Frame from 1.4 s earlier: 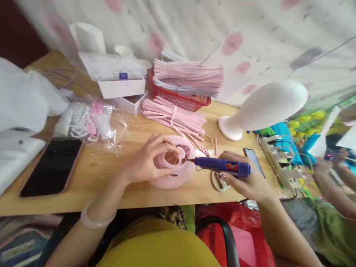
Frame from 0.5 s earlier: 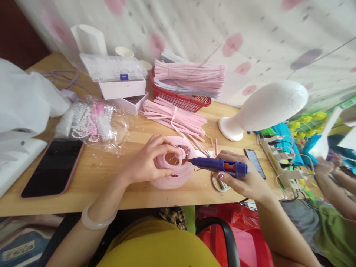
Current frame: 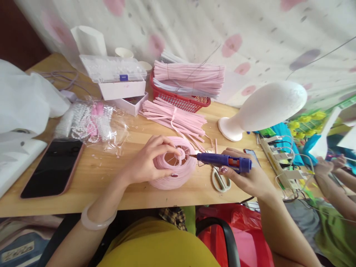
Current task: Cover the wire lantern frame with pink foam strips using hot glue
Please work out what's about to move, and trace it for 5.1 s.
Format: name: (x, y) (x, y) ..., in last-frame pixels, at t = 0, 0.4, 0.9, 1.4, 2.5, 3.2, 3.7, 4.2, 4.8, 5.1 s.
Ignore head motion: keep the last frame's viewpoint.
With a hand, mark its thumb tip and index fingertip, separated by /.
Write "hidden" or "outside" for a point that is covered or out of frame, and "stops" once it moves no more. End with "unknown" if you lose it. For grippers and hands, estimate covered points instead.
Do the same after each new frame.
pink-wrapped wire lantern: (173, 165) (173, 165) (172, 165) (172, 165) (171, 165) (181, 164) (182, 163) (180, 163) stops
blue hot glue gun: (225, 161) (225, 161) (225, 160) (221, 161) (223, 158) (256, 178) (243, 172) (246, 170) stops
left hand: (175, 169)/(181, 156) (175, 169)/(181, 157) (174, 169)/(180, 157) (173, 169)/(180, 156) (174, 169)/(180, 157) (176, 163)/(185, 151) (175, 164)/(184, 164) (173, 164)/(182, 163) stops
right hand: (216, 167)/(225, 169) (215, 167)/(223, 168) (214, 165)/(222, 169) (212, 168)/(220, 170) (216, 162)/(221, 168) (254, 174)/(239, 179) (244, 168)/(242, 172) (256, 180)/(254, 172) (197, 157)/(185, 157) (200, 156)/(186, 157)

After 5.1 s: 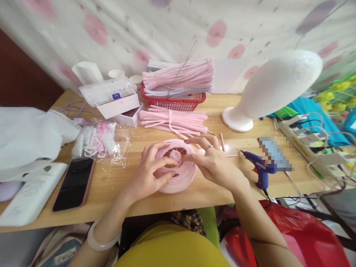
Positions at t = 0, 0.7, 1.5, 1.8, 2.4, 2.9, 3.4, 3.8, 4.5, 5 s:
pink-wrapped wire lantern: (175, 167) (176, 167) (169, 164) (162, 165) (154, 166) stops
left hand: (170, 169)/(177, 167) (171, 169)/(174, 168) (164, 163)/(161, 157) (153, 162)/(155, 161) (142, 173)/(149, 170) (144, 177)/(151, 171) (154, 175)/(158, 170) (153, 176)/(157, 171) (144, 175)/(150, 171) (140, 162)/(137, 146)
right hand: (196, 156)/(182, 159) (197, 162)/(183, 160) (182, 168)/(178, 158) (175, 171)/(171, 162) (171, 178)/(163, 167) (172, 178)/(162, 164) (179, 178)/(164, 167) (174, 179)/(163, 166) (169, 181)/(160, 166) (168, 181)/(161, 168)

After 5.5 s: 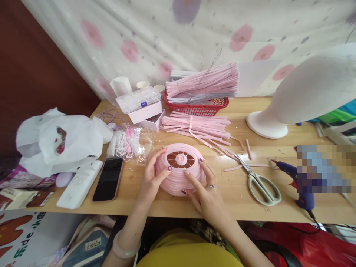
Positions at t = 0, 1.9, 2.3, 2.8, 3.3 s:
pink foam strip: hidden hidden hidden (215, 112) (235, 100)
left hand: (168, 167)/(164, 151) (155, 173)/(154, 159) (155, 171)/(155, 159) (160, 173)/(156, 158) (159, 173)/(156, 159)
right hand: (190, 186)/(184, 171) (204, 132)/(200, 126) (196, 129)/(198, 123) (209, 115)/(210, 110) (232, 100)/(235, 93)

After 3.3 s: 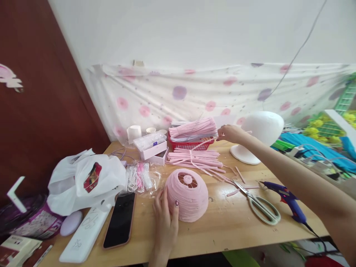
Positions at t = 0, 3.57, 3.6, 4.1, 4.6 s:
pink foam strip: (218, 139) (164, 223) stops
left hand: (173, 203)/(168, 189) (165, 212)/(168, 215) stops
right hand: (216, 138)/(216, 134) (212, 181)/(216, 187) (211, 181)/(216, 188) (210, 179)/(222, 189) (212, 180)/(223, 187)

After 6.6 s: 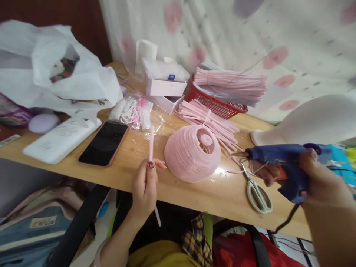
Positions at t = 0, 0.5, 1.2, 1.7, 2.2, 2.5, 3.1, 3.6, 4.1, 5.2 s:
blue hot glue gun: (285, 162) (296, 188) (292, 187) stops
pink foam strip: (152, 177) (150, 184) outside (220, 244) (229, 213) (243, 171) (233, 157) (232, 158) (233, 156) (232, 160)
left hand: (150, 161)/(160, 163) (153, 167)/(155, 168) (242, 264)/(219, 243) (205, 235)/(195, 224) (200, 188)/(193, 201) (187, 166)/(190, 150) (186, 167)/(187, 143) (185, 168)/(187, 143) (185, 166)/(187, 143) (185, 164)/(195, 149)
right hand: (296, 142)/(270, 163) (295, 182)/(290, 189) outside/(294, 243) (240, 246)/(227, 240) (228, 221)/(219, 222) (236, 169)/(233, 164) (227, 155)/(222, 154) (225, 157)/(219, 156) (227, 156)/(218, 156) (223, 156)/(218, 158)

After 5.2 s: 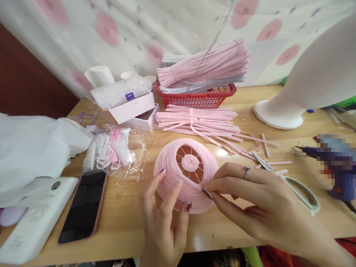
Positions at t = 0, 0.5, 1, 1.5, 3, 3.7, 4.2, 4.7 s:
left hand: (176, 201)/(178, 183) (176, 201)/(179, 182) (176, 200)/(180, 181) (179, 199)/(175, 185) (171, 217)/(181, 213) (172, 219)/(181, 219) (172, 195)/(174, 182) (171, 197)/(177, 178)
right hand: (215, 187)/(208, 194) (214, 190)/(206, 195) (214, 191)/(206, 196) (217, 188)/(207, 191) (212, 191)/(207, 199) (211, 193)/(205, 199) (214, 198)/(201, 198) (215, 192)/(199, 196)

